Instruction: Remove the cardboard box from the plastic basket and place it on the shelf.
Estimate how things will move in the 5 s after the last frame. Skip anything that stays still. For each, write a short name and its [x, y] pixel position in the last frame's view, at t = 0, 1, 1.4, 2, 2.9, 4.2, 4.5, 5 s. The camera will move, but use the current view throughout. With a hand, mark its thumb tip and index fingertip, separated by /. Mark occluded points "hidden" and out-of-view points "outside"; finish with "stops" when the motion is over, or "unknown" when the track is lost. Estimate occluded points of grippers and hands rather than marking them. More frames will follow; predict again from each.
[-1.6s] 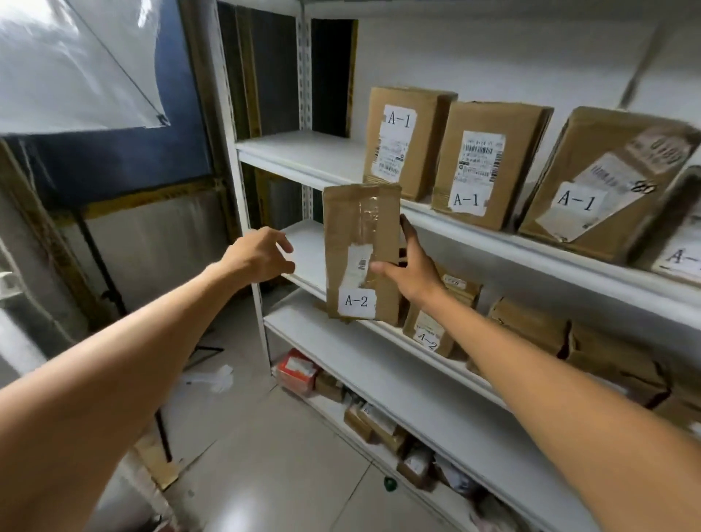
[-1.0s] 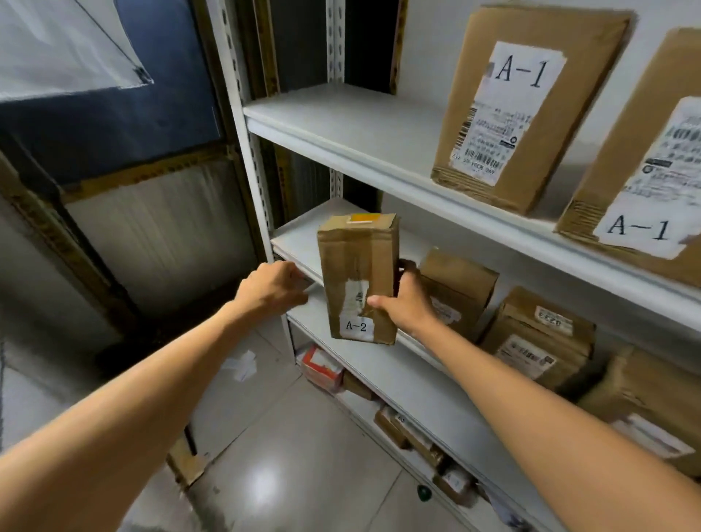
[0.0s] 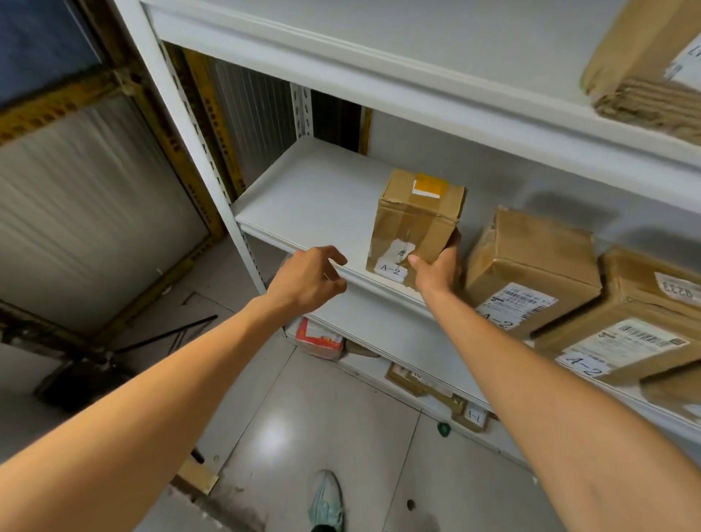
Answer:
left hand: [346, 281]/[346, 260] [297, 331]/[282, 304] outside unknown
right hand: [411, 256]/[435, 240] [344, 345]/[335, 289] outside unknown

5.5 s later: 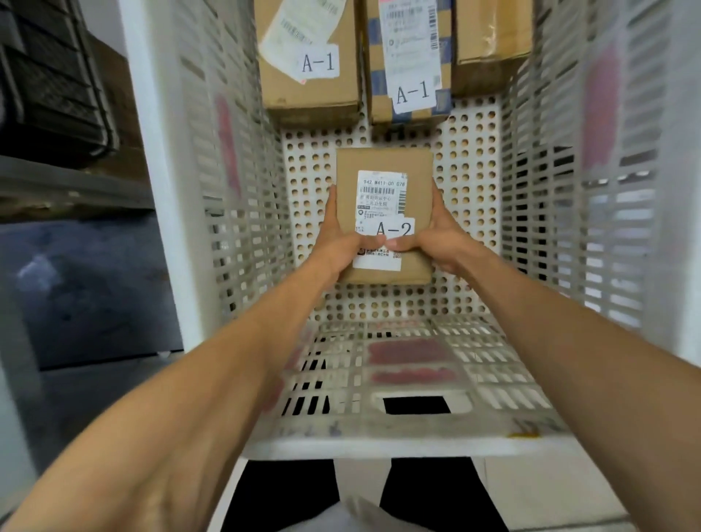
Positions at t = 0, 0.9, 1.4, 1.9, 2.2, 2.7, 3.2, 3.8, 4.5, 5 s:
A-2 cardboard box with barcode label: [384, 216] [548, 428] hidden hidden hidden hidden hidden outside outside outside
left hand: [389, 248]/[345, 189] [393, 494]/[353, 129] unknown

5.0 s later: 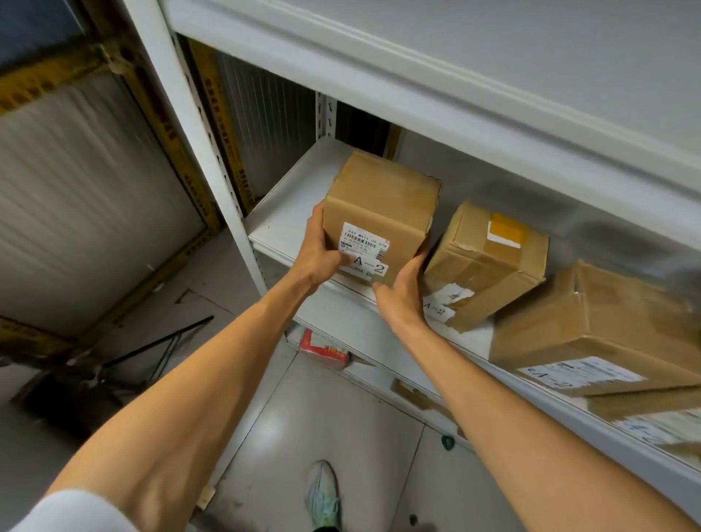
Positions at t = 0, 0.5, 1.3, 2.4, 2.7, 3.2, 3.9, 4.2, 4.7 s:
A-2 cardboard box with barcode label: [378, 217] [372, 238] stops
left hand: [350, 263]/[334, 207] [333, 324]/[316, 277] outside unknown
right hand: [379, 289]/[422, 246] [367, 322]/[388, 282] outside unknown

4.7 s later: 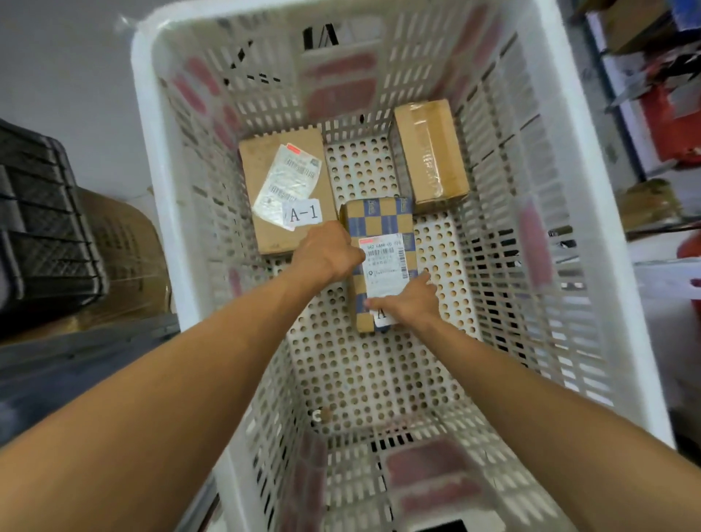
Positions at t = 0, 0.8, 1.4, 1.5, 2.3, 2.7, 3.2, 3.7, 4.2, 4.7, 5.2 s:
blue checkered A-1 cardboard box: [381, 261] [393, 283] [441, 320] [516, 356] hidden hidden hidden hidden hidden hidden hidden
left hand: [359, 251]/[352, 250] [349, 309]/[341, 297] outside/[248, 439] outside unknown
right hand: [360, 303]/[421, 275] [393, 303]/[416, 259] [483, 482]/[550, 292] outside unknown

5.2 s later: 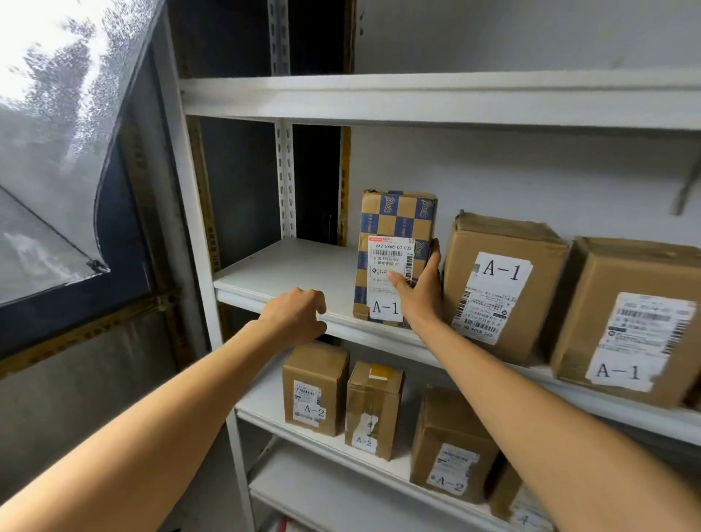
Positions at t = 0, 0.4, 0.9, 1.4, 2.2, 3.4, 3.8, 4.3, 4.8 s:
left hand: [321, 317]/[324, 302] [329, 316]/[334, 302] [341, 329]/[342, 314] [265, 488]/[256, 464] unknown
right hand: [393, 274]/[431, 248] [384, 280]/[440, 258] [387, 329]/[397, 300] [330, 466]/[322, 427] unknown

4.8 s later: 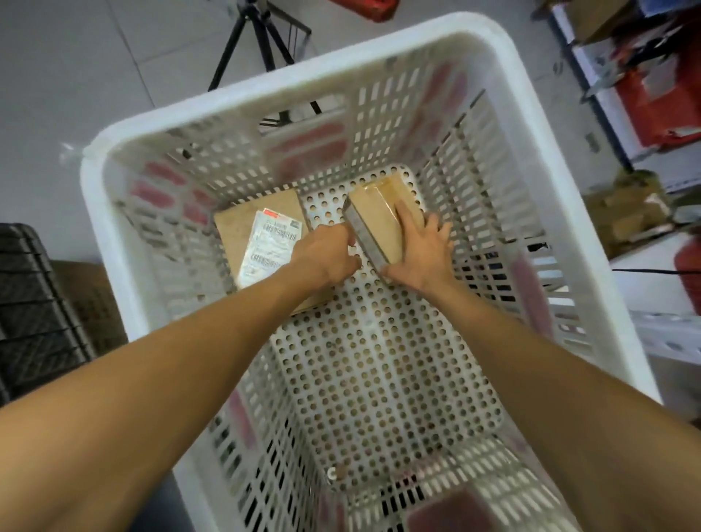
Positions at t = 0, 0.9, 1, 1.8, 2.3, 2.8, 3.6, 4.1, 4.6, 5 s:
small taped cardboard box with handwritten A-1 label: [384, 223] [386, 247] [390, 244] outside hidden hidden hidden hidden hidden hidden
left hand: [359, 257]/[353, 240] [335, 273]/[331, 258] [338, 291]/[336, 273] unknown
right hand: [383, 268]/[402, 200] [406, 288]/[433, 229] [417, 296]/[445, 228] unknown

